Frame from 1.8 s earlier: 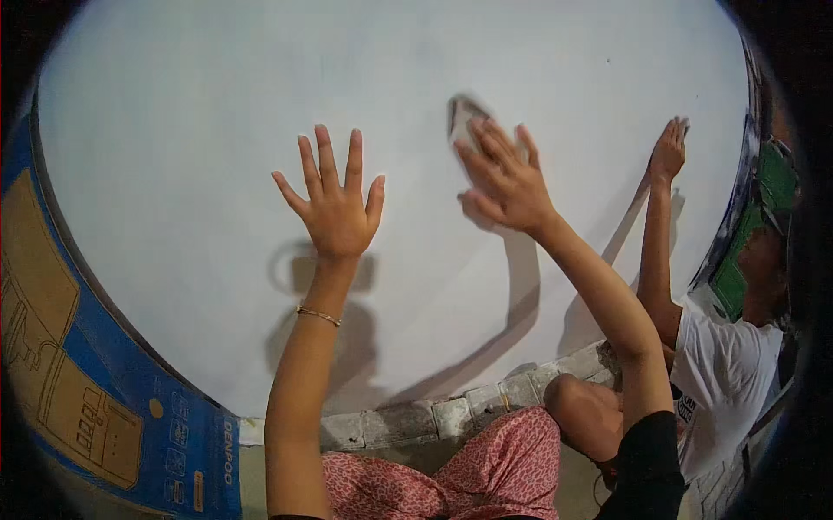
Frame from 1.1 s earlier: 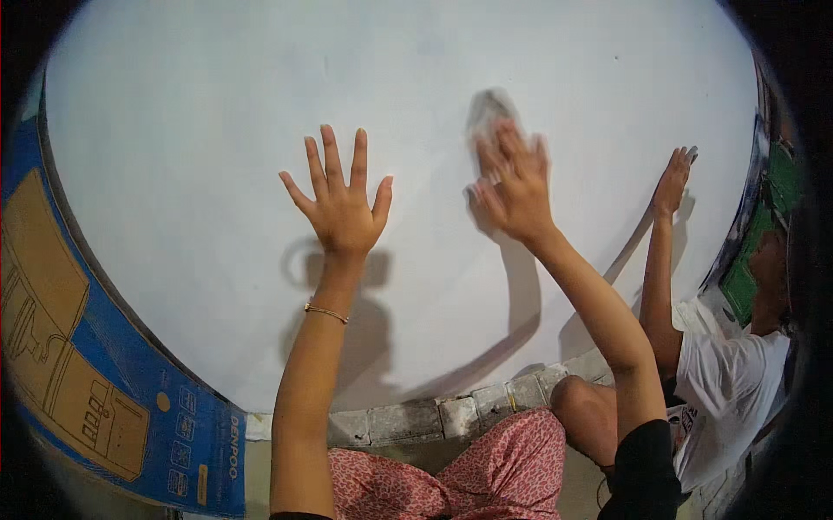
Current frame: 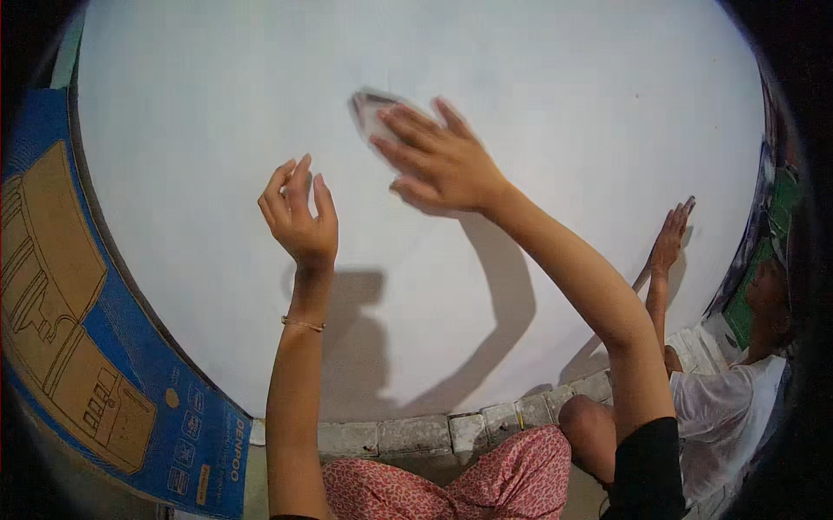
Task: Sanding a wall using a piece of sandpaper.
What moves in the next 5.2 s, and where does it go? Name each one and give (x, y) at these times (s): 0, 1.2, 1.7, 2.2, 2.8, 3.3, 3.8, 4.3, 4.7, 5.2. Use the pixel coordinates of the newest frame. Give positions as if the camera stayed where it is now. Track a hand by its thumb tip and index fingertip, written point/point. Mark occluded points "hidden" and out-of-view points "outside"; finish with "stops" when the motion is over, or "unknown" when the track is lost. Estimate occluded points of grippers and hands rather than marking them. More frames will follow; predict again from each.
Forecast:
folded piece of sandpaper: (384, 118) (458, 119) (554, 87) (546, 124) (496, 180) (500, 56) (484, 175) (570, 182) (565, 195) (523, 234)
left hand: (318, 182)/(306, 156) (403, 137)/(380, 87) (414, 132)/(391, 82) (422, 142)/(399, 92) (415, 142)/(399, 94) (359, 129)/(340, 87) (363, 143)/(344, 100) (453, 161)/(450, 113) (453, 162)/(438, 110) (454, 170)/(443, 117)
right hand: (401, 172)/(382, 126) (468, 182)/(454, 136) (528, 134)/(539, 90) (512, 173)/(530, 129) (489, 236)/(483, 196) (469, 116)/(485, 67) (478, 237)/(473, 194) (527, 233)/(539, 193) (535, 237)/(550, 202) (501, 282)/(509, 246)

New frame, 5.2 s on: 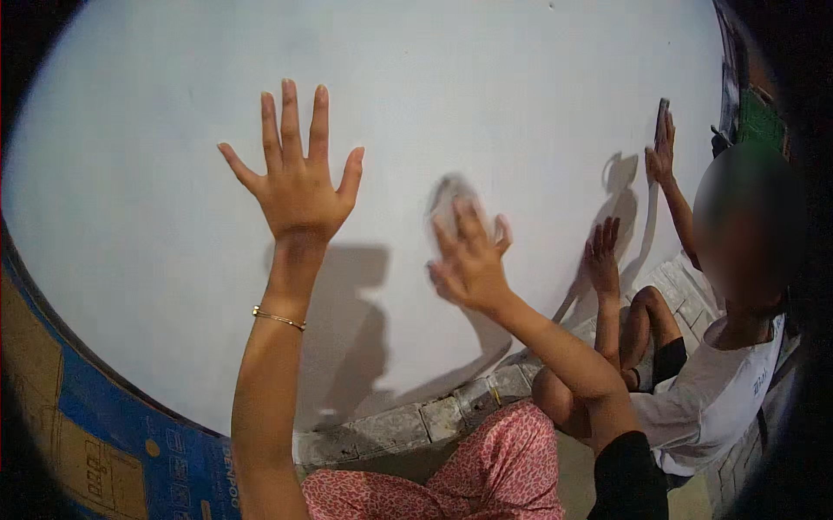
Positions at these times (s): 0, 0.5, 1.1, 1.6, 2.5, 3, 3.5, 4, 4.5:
folded piece of sandpaper: (452, 204) (457, 214) (462, 184) (405, 233) (486, 168) (430, 235) (456, 215) (479, 151) (364, 239)
left hand: (352, 147)/(322, 90) (365, 172)/(334, 112) (335, 208)/(300, 160) (335, 209)/(303, 161) unknown
right hand: (435, 262)/(437, 220) (452, 264)/(449, 226) (440, 242)/(445, 197) (418, 276)/(402, 244) (468, 222)/(470, 179) (435, 284)/(420, 251) (458, 263)/(444, 234) (448, 213)/(457, 166) (389, 287)/(363, 256)

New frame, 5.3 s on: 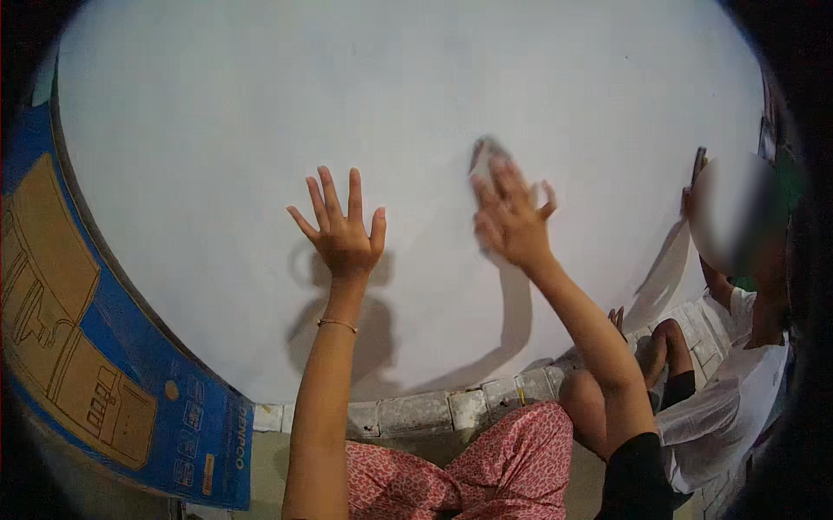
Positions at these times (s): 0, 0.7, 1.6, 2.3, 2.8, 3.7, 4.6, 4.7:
folded piece of sandpaper: (489, 164) (418, 110) (378, 207) (399, 259) (469, 234) (448, 210) (506, 286) (516, 275)
left hand: (376, 207)/(352, 169) (317, 146)/(288, 108) (329, 264)/(297, 240) (372, 368)/(348, 352) (373, 362)/(343, 350) (346, 369)/(319, 344) (404, 226)/(372, 192) (401, 227)/(370, 193)
right hand: (481, 216)/(478, 176) (415, 174)/(405, 132) (401, 247)/(381, 215) (417, 290)/(396, 269) (443, 272)/(456, 237) (456, 239)/(446, 213) (526, 271)/(517, 266) (534, 269)/(527, 262)

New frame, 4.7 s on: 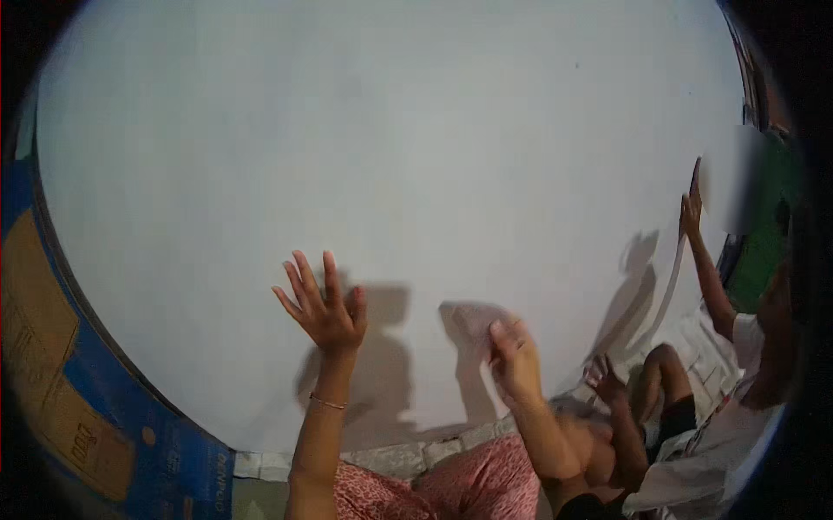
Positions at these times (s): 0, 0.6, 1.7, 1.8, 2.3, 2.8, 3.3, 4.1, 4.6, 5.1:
folded piece of sandpaper: (479, 324) (437, 273) (469, 260) (400, 301) (477, 241) (519, 218) (480, 236) (405, 236) (422, 164) (401, 185)
left hand: (359, 281)/(326, 249) (354, 353)/(332, 332) (320, 241)/(295, 208) (323, 240)/(298, 209) (324, 236)/(296, 206) (333, 256)/(302, 222) (328, 375)/(318, 359) (229, 330)/(235, 292) (354, 305)/(325, 274) (356, 311)/(322, 280)
right hand: (497, 317)/(490, 310) (413, 316)/(412, 284) (428, 294)/(441, 263) (393, 325)/(395, 293) (455, 279)/(467, 245) (472, 260)/(489, 222) (456, 281)/(460, 246) (411, 269)/(402, 237) (414, 233)/(397, 197) (417, 232)/(392, 204)

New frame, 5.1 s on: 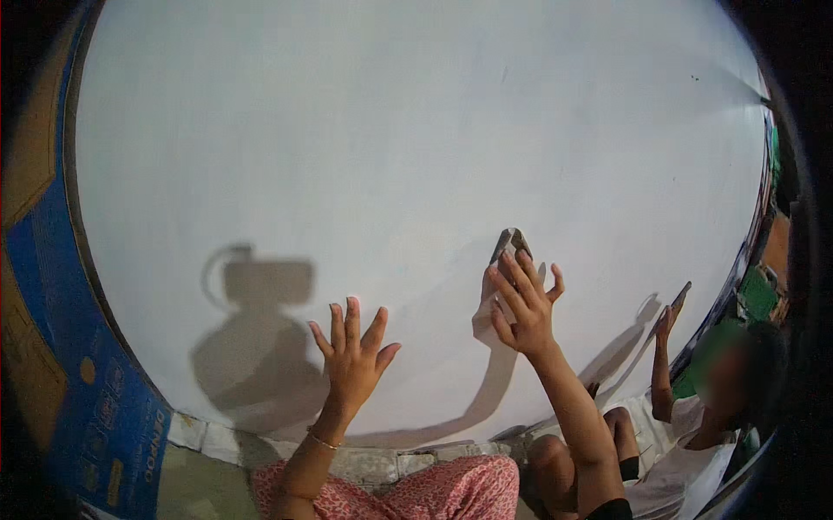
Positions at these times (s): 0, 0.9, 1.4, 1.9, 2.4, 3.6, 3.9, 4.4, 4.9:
folded piece of sandpaper: (512, 253) (555, 258) (519, 296) (493, 308) (455, 231) (566, 236) (484, 292) (463, 304) (457, 301)
right hand: (506, 301)/(498, 269) (514, 311)/(517, 278) (488, 336)/(503, 304) (459, 346)/(467, 318) (452, 282)/(451, 240) (524, 278)/(546, 242) (476, 328)/(480, 294) (447, 344)/(449, 318) (475, 385)/(483, 368)

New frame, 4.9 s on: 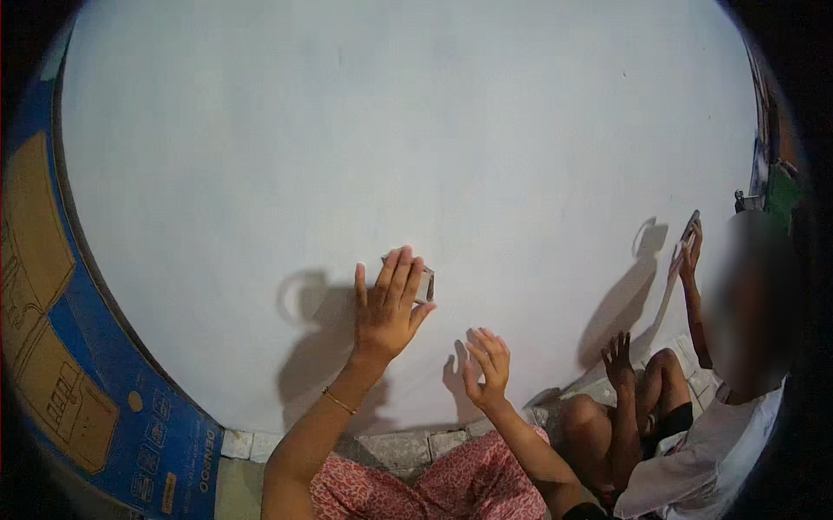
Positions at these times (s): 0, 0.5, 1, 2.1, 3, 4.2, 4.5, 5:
folded piece of sandpaper: (410, 279) (388, 218) (315, 212) (206, 265) (212, 310) (378, 363) (379, 373) (409, 313)
left hand: (431, 308)/(416, 258) (406, 237)/(389, 189) (379, 236)/(358, 195) (252, 255)/(212, 238) (248, 301)/(205, 294) (392, 362)/(363, 344) (401, 370)/(377, 352) (430, 333)/(425, 299)
right hand: (463, 357)/(465, 338) (466, 296)/(478, 263) (465, 296)/(476, 262) (473, 297)/(488, 263) (471, 302)/(485, 268) stops

